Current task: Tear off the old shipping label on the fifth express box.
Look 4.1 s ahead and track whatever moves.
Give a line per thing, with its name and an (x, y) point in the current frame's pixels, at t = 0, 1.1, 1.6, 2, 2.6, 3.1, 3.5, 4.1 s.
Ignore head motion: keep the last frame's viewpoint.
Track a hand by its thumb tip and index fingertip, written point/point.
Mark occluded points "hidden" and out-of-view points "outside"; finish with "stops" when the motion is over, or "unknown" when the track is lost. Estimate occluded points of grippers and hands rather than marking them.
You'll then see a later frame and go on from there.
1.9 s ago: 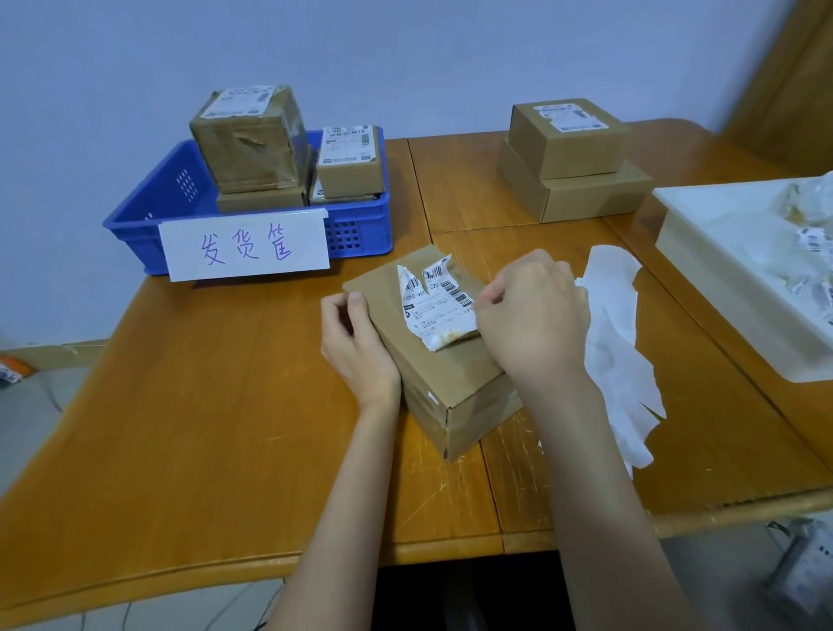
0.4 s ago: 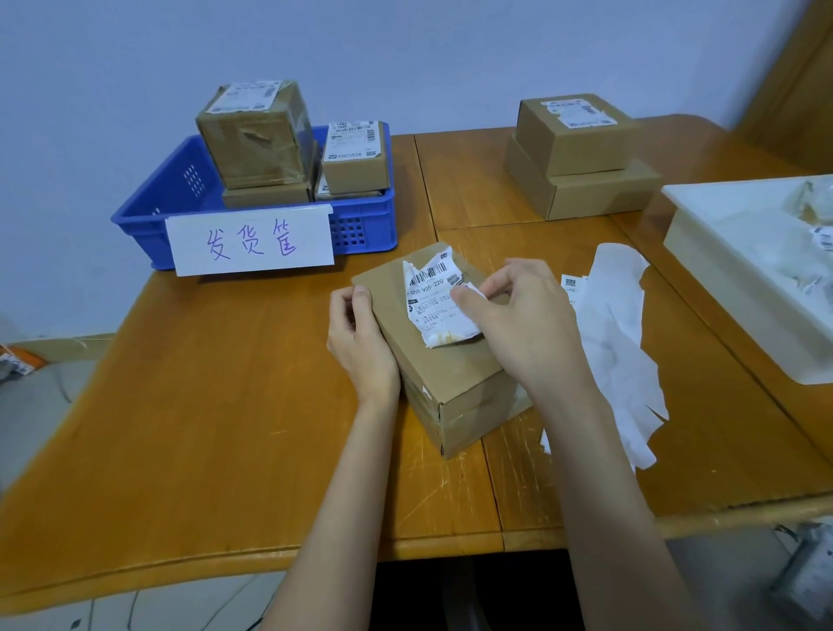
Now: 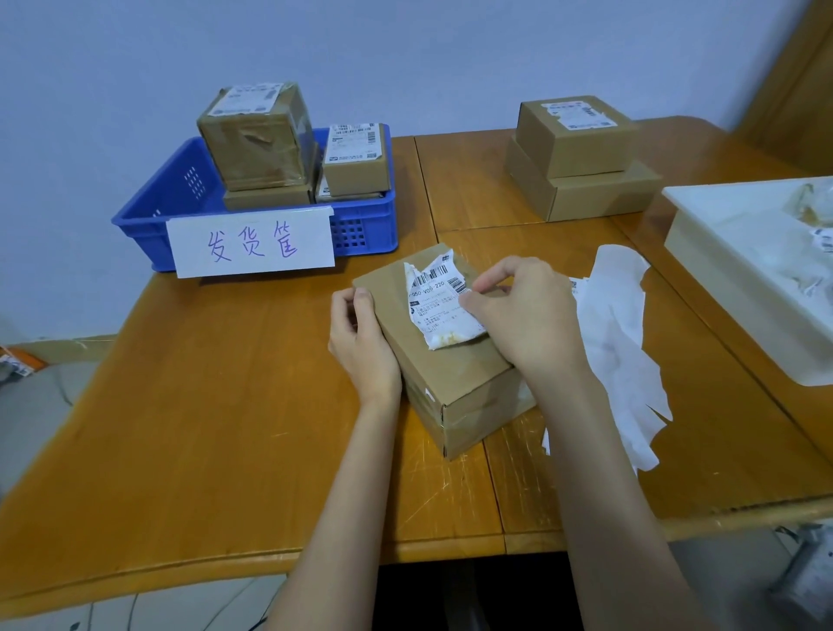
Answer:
torn old shipping label: (442, 303) (446, 303) (450, 301) (449, 295) (456, 290) (445, 282) (447, 278) (452, 260)
left hand: (358, 293)/(376, 305) (359, 292)/(378, 305) (361, 292)/(381, 305) (359, 294)/(379, 306) (361, 293)/(380, 303) (359, 290)/(381, 302) (360, 291)/(381, 303) (368, 282)/(369, 285)
right hand: (466, 288)/(471, 289) (476, 292)/(484, 282) (476, 291)/(471, 297) (483, 281)/(479, 287) (470, 273)/(500, 232) (441, 296)/(456, 298) (456, 286)/(463, 291) (463, 266)/(480, 271)

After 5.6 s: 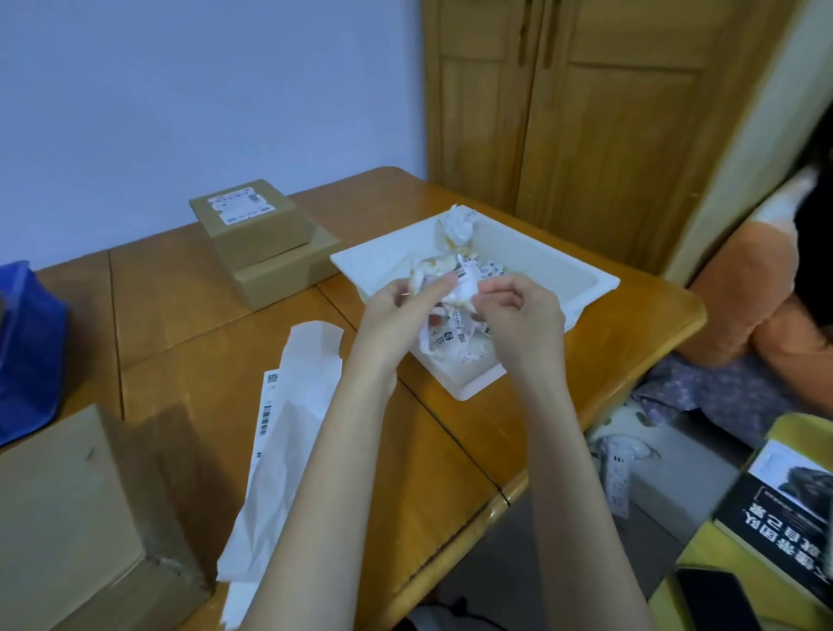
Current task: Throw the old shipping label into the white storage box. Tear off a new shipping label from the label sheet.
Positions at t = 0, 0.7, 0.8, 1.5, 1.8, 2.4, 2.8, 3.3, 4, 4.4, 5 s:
torn old shipping label: (449, 284) (456, 328) stops
crumpled white backing paper strips: (286, 449) (286, 449) (286, 449) (286, 449) (286, 449) (287, 499) (315, 484) (354, 432) (366, 432) (383, 423) (330, 489)
left hand: (452, 273)/(441, 285) (415, 323)/(431, 333) (415, 323)/(430, 334) (409, 317)/(435, 331) (335, 315)/(338, 324) (249, 432)/(251, 447) (253, 409)/(276, 408) (297, 424)/(299, 413) (309, 431)/(297, 394) (347, 445)/(321, 403) (297, 372)/(294, 378)
right hand: (475, 296)/(475, 287) (494, 311)/(497, 313) (495, 315)/(499, 320) (487, 288)/(494, 257) (374, 281)/(359, 281) (277, 423)/(305, 448) (262, 430)/(275, 399) (310, 431)/(329, 379) (341, 403)/(339, 384) (326, 420)/(364, 380) (308, 385)/(300, 369)

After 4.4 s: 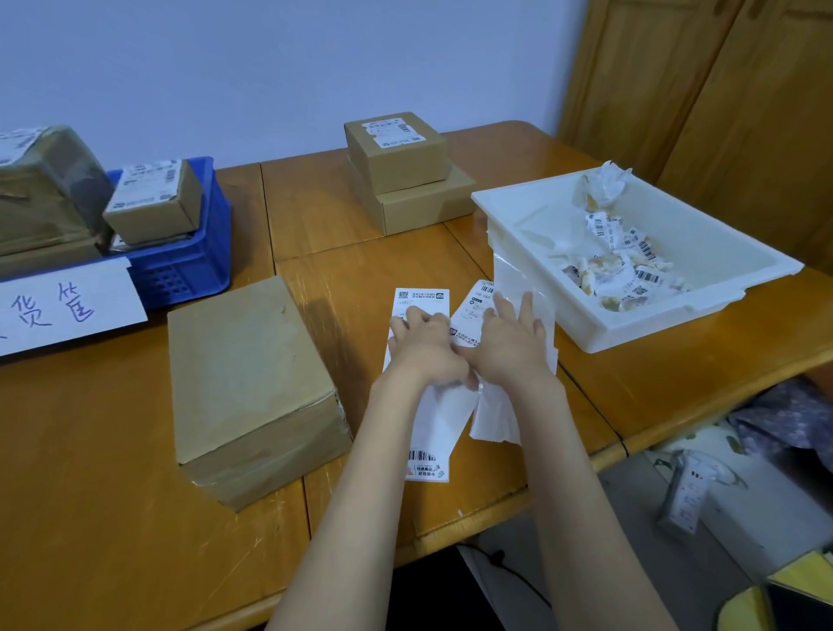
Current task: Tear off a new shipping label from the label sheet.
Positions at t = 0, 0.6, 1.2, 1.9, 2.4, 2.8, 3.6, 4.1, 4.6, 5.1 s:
new white shipping label: hidden (436, 289) (429, 279) (423, 283) (426, 284) (428, 286) (415, 298) (427, 302) (458, 295) (477, 254)
crumpled white backing paper strips: (514, 351) (475, 389) stops
smooth white label backing sheet: hidden hidden hidden hidden hidden hidden hidden hidden (389, 307) (363, 321)
left hand: (468, 366)/(446, 326) (442, 288)/(436, 293) (407, 289)/(428, 272) (412, 279)/(420, 290) (419, 286)/(427, 293) (419, 290)/(426, 297) (425, 295)/(434, 298) (425, 297)/(437, 305) (358, 315)/(362, 310) (344, 310)/(346, 308)
right hand: (451, 340)/(486, 315) (448, 302)/(440, 288) (435, 286)/(436, 277) (439, 290)/(432, 277) (445, 293)/(438, 281) (446, 299)/(437, 286) (437, 294)/(441, 299) (455, 295)/(447, 301) (501, 294)/(489, 298) (560, 246)/(544, 249)

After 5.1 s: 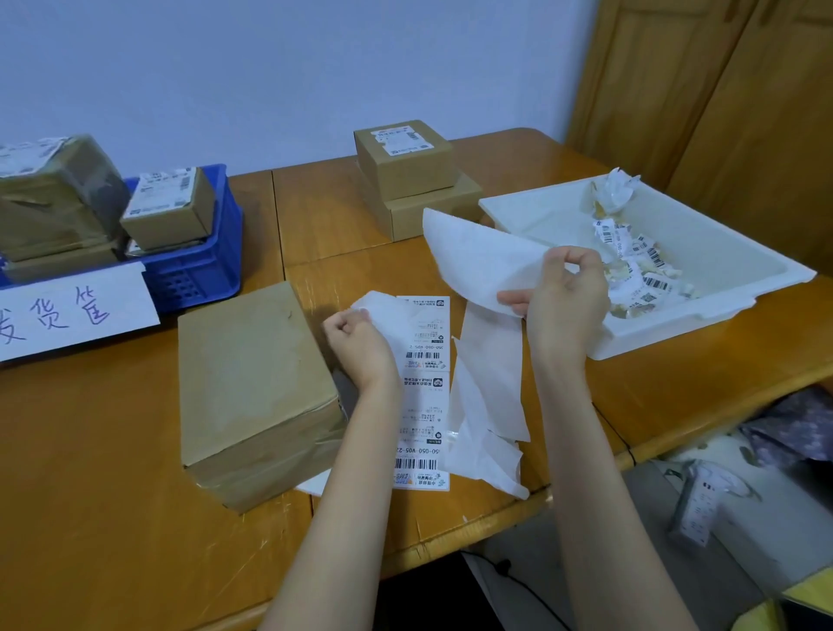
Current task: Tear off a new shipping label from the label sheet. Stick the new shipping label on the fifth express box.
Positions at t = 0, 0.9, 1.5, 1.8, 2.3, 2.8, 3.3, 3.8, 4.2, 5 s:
new white shipping label: (484, 260) (413, 287) (424, 300) (427, 303) (443, 291) (462, 254) (392, 279) (251, 336) (250, 342) (255, 343)
smooth white label backing sheet: (371, 325) (352, 401) (352, 401) (352, 401) (359, 388) (395, 399) (372, 457) stops
left hand: (352, 314)/(354, 313) (412, 290)/(375, 271) (385, 303)/(386, 276) (428, 304)/(398, 278) (406, 307)/(407, 295) (405, 231)/(423, 249) (370, 252)/(359, 271) (222, 316)/(175, 318) (223, 323)/(176, 327) (227, 334)/(230, 302)
right hand: (567, 253)/(551, 255) (435, 291)/(450, 281) (448, 305)/(438, 290) (452, 293)/(432, 289) (473, 275)/(454, 298) (492, 266)/(490, 261) (426, 277)/(424, 292) (279, 317)/(285, 330) (277, 320)/(281, 331) (276, 335)/(292, 340)

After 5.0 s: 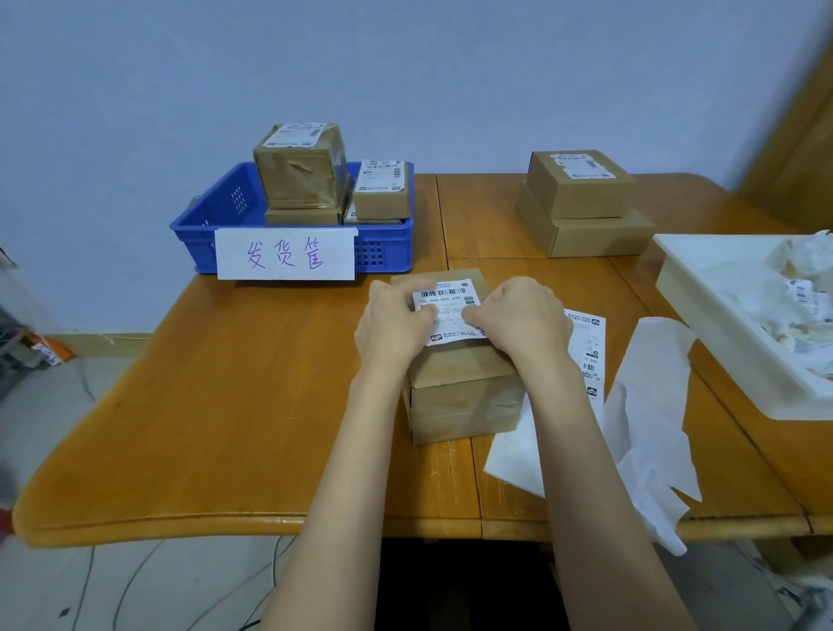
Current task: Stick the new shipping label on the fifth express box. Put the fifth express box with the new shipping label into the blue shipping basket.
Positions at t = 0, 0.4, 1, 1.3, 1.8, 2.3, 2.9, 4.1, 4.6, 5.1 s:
tall brown cardboard box: (458, 358) (459, 359) (455, 359) (453, 358) (456, 358) (462, 355) (352, 299) (224, 162) (240, 189) (241, 209)
new white shipping label: (450, 311) (455, 319) (451, 324) (443, 322) (446, 316) (457, 319) (344, 275) (219, 140) (237, 177) (239, 204)
left hand: (431, 298)/(436, 274) (429, 296)/(430, 276) (426, 299)/(416, 275) (395, 293)/(415, 277) (391, 300)/(408, 280) (434, 299)/(401, 309) (350, 309)/(327, 310) (191, 139)/(183, 161) (210, 177)/(206, 196) (216, 208)/(182, 208)
right hand: (472, 309)/(482, 316) (474, 288)/(472, 278) (453, 285)/(442, 288) (429, 270)/(442, 253) (410, 361)/(465, 262) (489, 331)/(480, 331) (363, 289)/(392, 259) (226, 136)/(245, 160) (241, 179)/(264, 172) (234, 197)/(255, 195)

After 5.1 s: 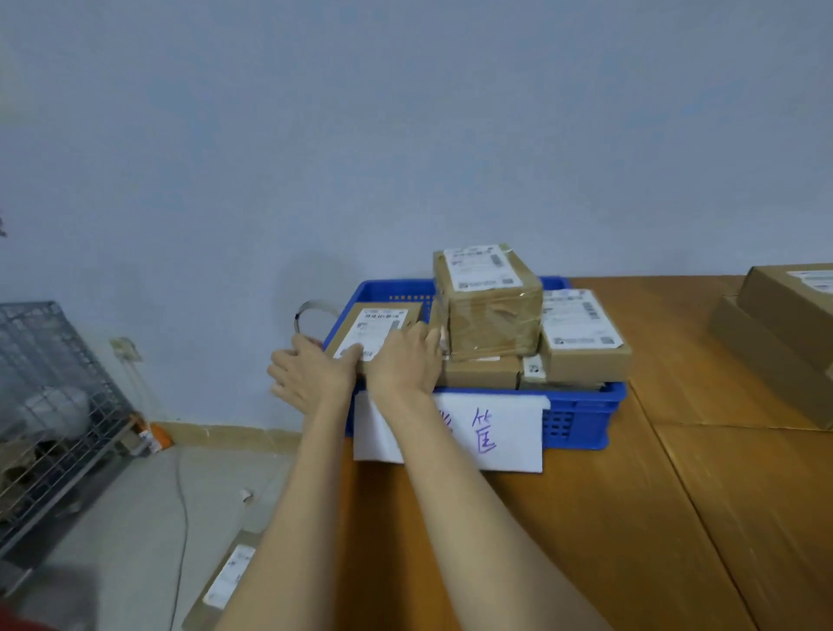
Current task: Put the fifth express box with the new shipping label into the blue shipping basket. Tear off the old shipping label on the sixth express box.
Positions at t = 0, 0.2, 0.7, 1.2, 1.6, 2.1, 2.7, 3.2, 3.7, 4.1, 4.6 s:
flat brown box with worn label: (794, 306) (794, 306) (792, 314) (760, 315) (756, 340) (638, 444) (620, 511) (622, 529) (626, 562) stops
left hand: (354, 348)/(316, 348) (359, 320)/(352, 305) (829, 292)/(762, 302) outside/(784, 323) outside/(803, 353) (767, 577)/(704, 562) outside (663, 569)/(600, 497) (682, 617)/(641, 540) (674, 613)/(640, 543) (645, 584)/(626, 539)
right hand: (380, 341)/(401, 333) (379, 314)/(403, 327) outside outside outside outside outside (781, 572)/(737, 521) (698, 574)/(669, 560) (680, 554)/(668, 568) (694, 561)/(678, 574)

